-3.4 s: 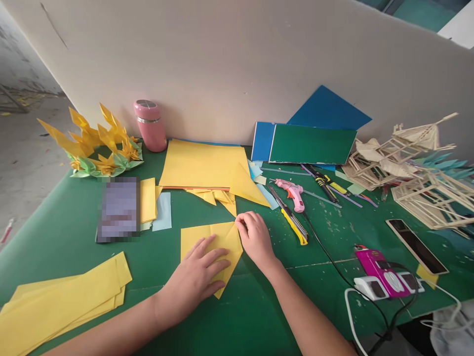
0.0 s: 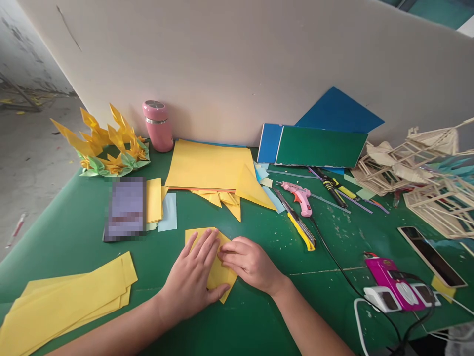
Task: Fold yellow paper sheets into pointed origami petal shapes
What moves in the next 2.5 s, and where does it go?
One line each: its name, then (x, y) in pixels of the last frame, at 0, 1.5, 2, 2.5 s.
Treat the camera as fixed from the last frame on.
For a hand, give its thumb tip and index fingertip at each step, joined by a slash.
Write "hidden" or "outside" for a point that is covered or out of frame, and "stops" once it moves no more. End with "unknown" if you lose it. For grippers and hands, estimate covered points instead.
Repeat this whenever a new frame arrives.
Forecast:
right hand: (223, 260)/(215, 263) (248, 244)/(247, 261) (261, 237)/(242, 235) (256, 243)/(234, 240)

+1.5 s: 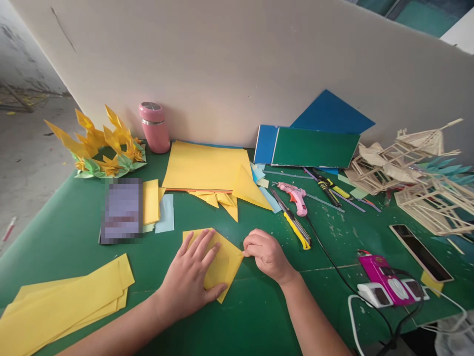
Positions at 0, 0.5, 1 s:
right hand: (245, 244)/(244, 261) (257, 237)/(238, 235) (253, 243)/(231, 240)

